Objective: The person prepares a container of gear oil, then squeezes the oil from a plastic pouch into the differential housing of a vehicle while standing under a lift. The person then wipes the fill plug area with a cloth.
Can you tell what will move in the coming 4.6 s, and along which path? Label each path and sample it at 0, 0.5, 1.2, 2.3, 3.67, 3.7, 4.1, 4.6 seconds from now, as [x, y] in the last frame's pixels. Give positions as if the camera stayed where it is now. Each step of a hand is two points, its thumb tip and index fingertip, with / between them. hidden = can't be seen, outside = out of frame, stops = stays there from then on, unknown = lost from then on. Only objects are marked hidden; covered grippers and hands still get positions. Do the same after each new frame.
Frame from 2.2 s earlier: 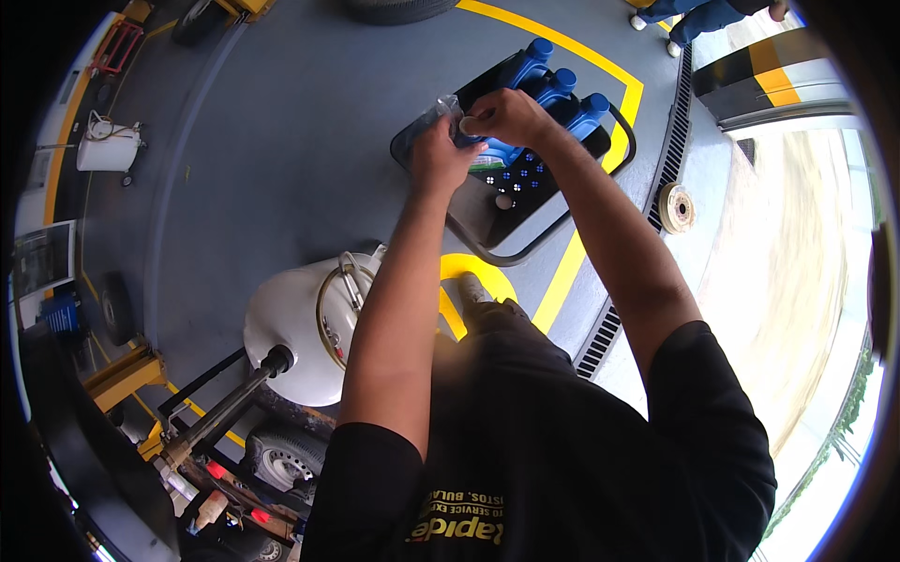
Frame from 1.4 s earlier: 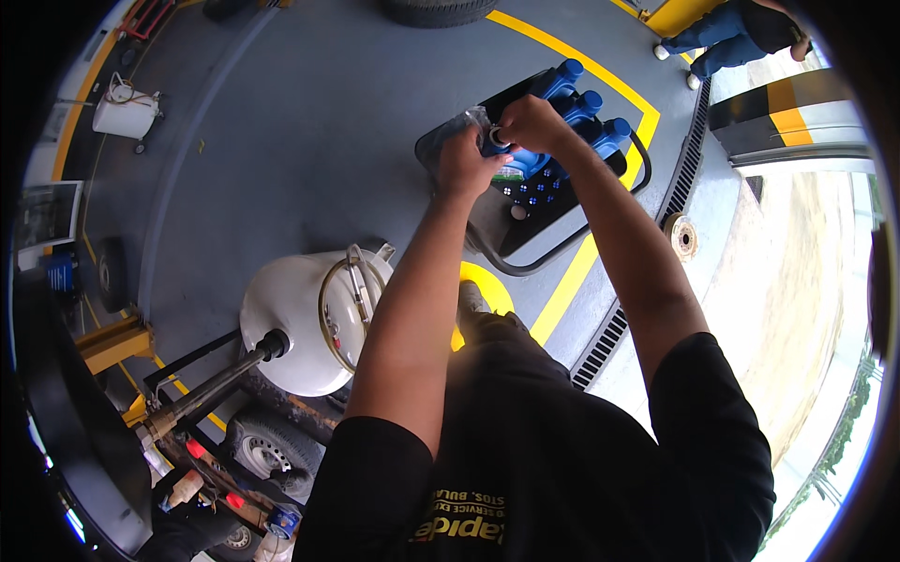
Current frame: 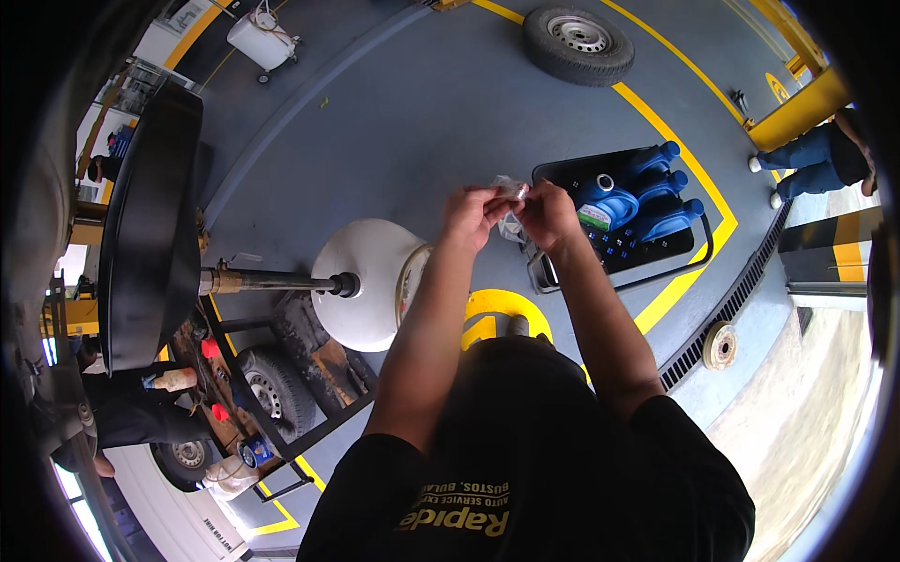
blue gear oil bottle: [607, 209] [607, 209] [607, 209] [615, 205] [569, 200] [549, 205] [331, 402] [271, 454]
clear plastic pouch: [509, 194] [486, 165] [507, 224] [474, 289] [363, 377] [360, 381] [302, 444] [267, 476]
left hand: [496, 184]/[496, 186] [477, 176]/[478, 167] [497, 218]/[508, 215] [460, 299]/[460, 284] [371, 389]/[356, 384] [368, 393]/[352, 388] [312, 454]/[292, 448] [268, 486]/[258, 476]
right hand: [531, 186]/[537, 182] [503, 176]/[501, 173] [523, 219]/[529, 213] [629, 194]/[627, 172] [590, 185]/[596, 164] [573, 194]/[578, 171] [312, 426]/[306, 409] [257, 481]/[246, 467]

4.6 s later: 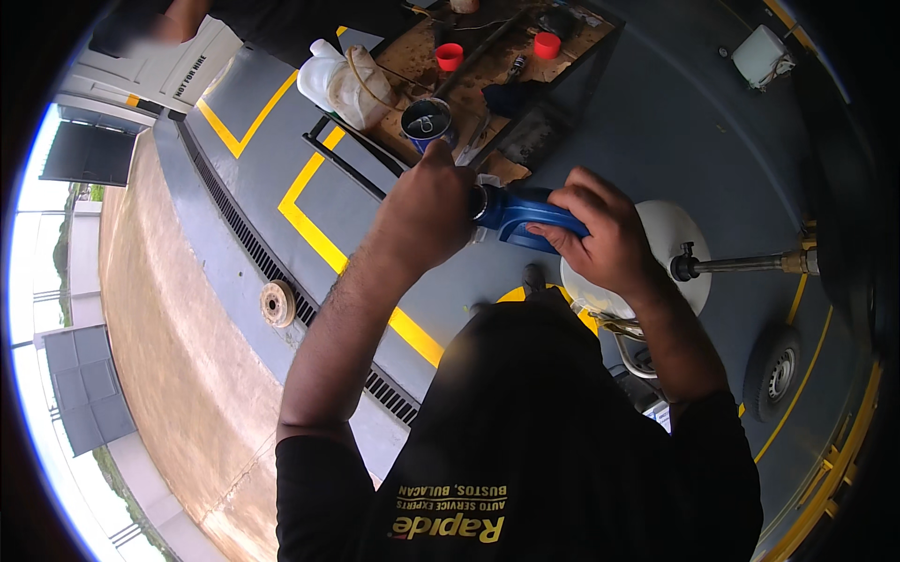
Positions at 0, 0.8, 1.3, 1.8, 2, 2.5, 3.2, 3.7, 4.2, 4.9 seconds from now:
blue gear oil bottle: [537, 221] [521, 135] [550, 93] [513, 66] [510, 60] [508, 57] [442, 30] [431, 23] [410, 19] [435, 16]
clear plastic pouch: [482, 208] [447, 157] [457, 142] [451, 128] [465, 121] [477, 128] [472, 99] [459, 93] [438, 101] [454, 93]
left hand: [457, 209]/[468, 185] [440, 163]/[460, 91] [450, 112]/[456, 73] [452, 107]/[443, 75] [468, 113]/[456, 75] [497, 109]/[480, 69] [472, 82]/[456, 70] [470, 70]/[453, 52] [459, 68]/[438, 35] [473, 69]/[459, 41]
right hand: [532, 231]/[553, 205] [508, 140]/[514, 118] [463, 72]/[464, 43] [458, 66]/[445, 37] [457, 66]/[444, 39] [476, 73]/[457, 52] [426, 49]/[403, 25] [453, 24]/outside [463, 7]/outside [488, 13]/outside

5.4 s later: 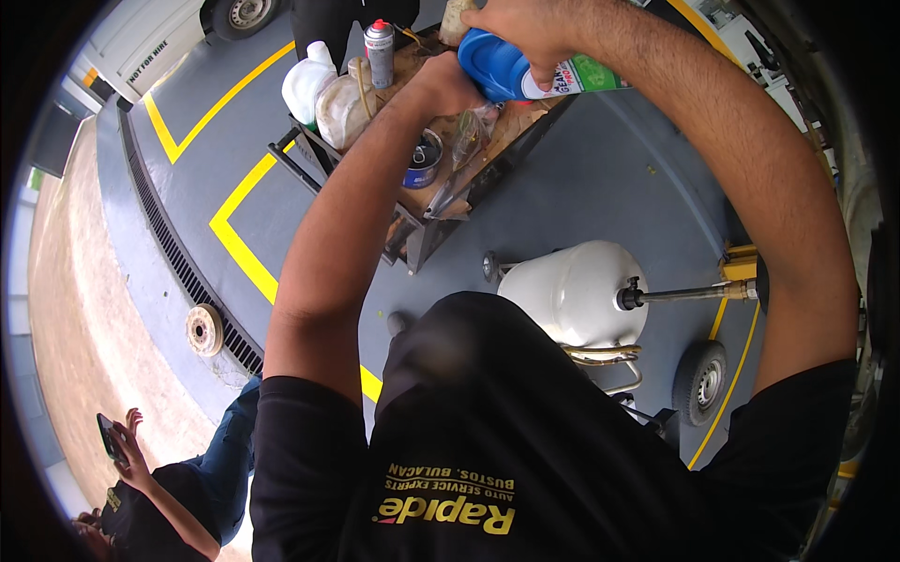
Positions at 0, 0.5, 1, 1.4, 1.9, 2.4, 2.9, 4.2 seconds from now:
blue gear oil bottle: [532, 70] [536, 75] [546, 68] [552, 65] [559, 65] [567, 68] [574, 86] [477, 96]
clear plastic pouch: [471, 133] [473, 133] [480, 126] [485, 124] [481, 119] [481, 118] [483, 115] [443, 108]
left hand: [489, 114]/[482, 81] [495, 115]/[483, 87] [501, 111]/[494, 84] [506, 110]/[504, 80] [501, 106]/[496, 78] [502, 102]/[495, 78] [501, 102]/[493, 77] [453, 94]/[439, 73]
right hand: [552, 79]/[489, 28] [558, 86]/[486, 31] [561, 78]/[489, 26] [569, 79]/[493, 26] [567, 77]/[518, 23] [572, 69]/[547, 29] [575, 106]/[578, 51] [467, 107]/[488, 76]

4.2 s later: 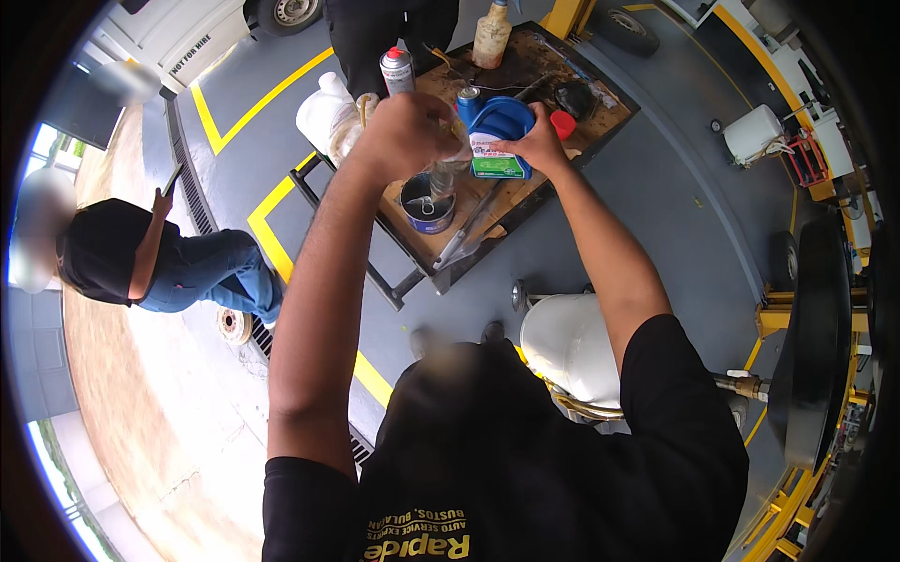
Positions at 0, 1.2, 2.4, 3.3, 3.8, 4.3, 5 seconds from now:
clear plastic pouch: [446, 166] [506, 209] [663, 447] [726, 461] [727, 485] [736, 479] [753, 483]
left hand: [456, 152]/[445, 122] [502, 217]/[510, 180] [653, 437]/[653, 433] [711, 488]/[728, 472] [716, 485]/[712, 481] [723, 480]/[723, 472] [752, 488]/[739, 490]
right hand: [491, 145]/[518, 109] [539, 195]/[542, 224] [666, 462]/[666, 461] [745, 476]/[743, 467] [723, 501]/[731, 502] [744, 491]/[742, 498] [775, 523]/[790, 515]

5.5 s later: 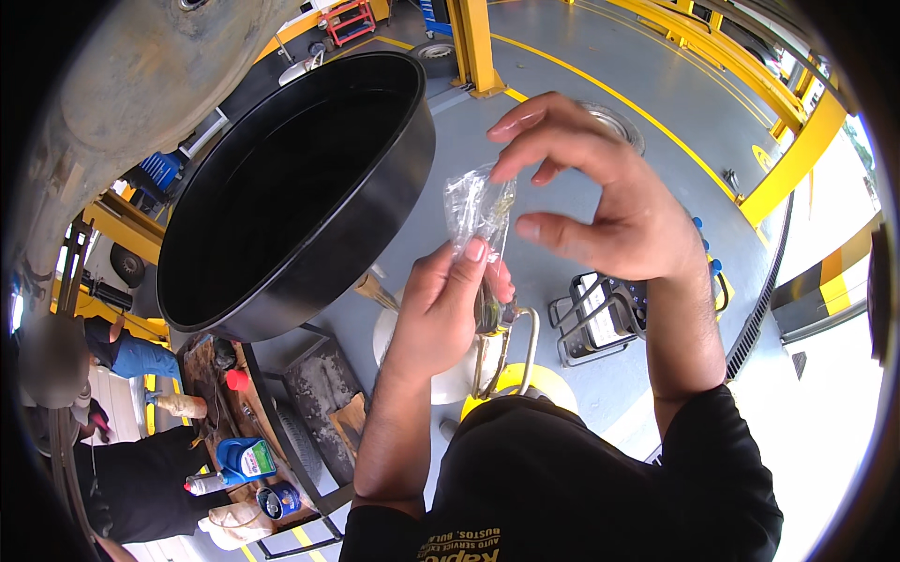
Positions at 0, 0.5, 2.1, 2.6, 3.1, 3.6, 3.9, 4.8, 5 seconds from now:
clear plastic pouch: [481, 239] [495, 239] [294, 105] [288, 124] [283, 131] [287, 129] [283, 131] [272, 112] [268, 130]
right hand: [525, 203]/[514, 175] [547, 177]/[499, 104] unknown

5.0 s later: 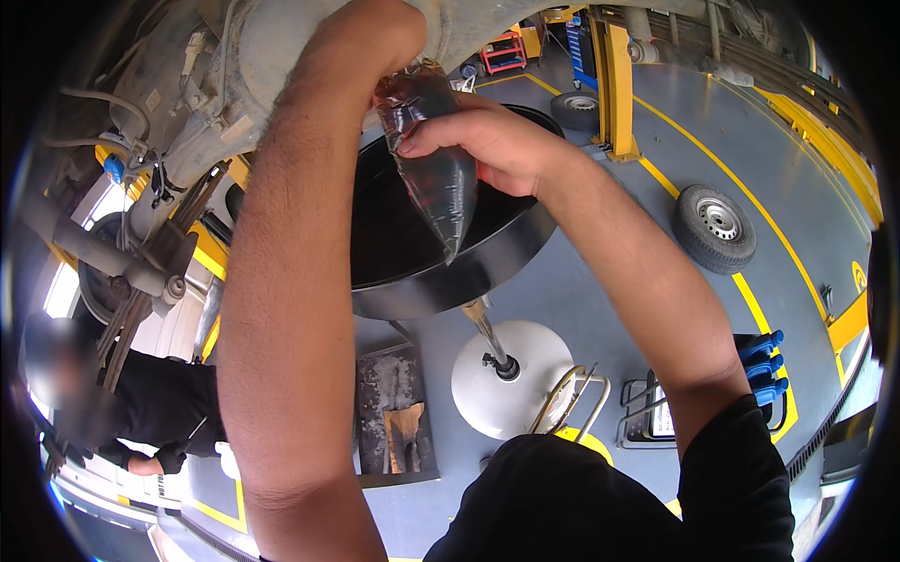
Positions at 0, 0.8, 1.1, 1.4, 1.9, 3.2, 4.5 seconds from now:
clear plastic pouch: [432, 157] [431, 142] [434, 134] [448, 135] [463, 89] [453, 54] hidden
left hand: [398, 40]/[395, 61] [373, 13]/[370, 16] [384, 21]/[378, 16] [384, 29]/[377, 24] [364, 37]/[398, 11] [387, 34]/outside [388, 15]/outside
right hand: [401, 148]/[393, 130] [402, 108]/[397, 109] [426, 85]/[395, 103] [434, 100]/[406, 112] [444, 90]/[442, 87] outside/[402, 14] outside

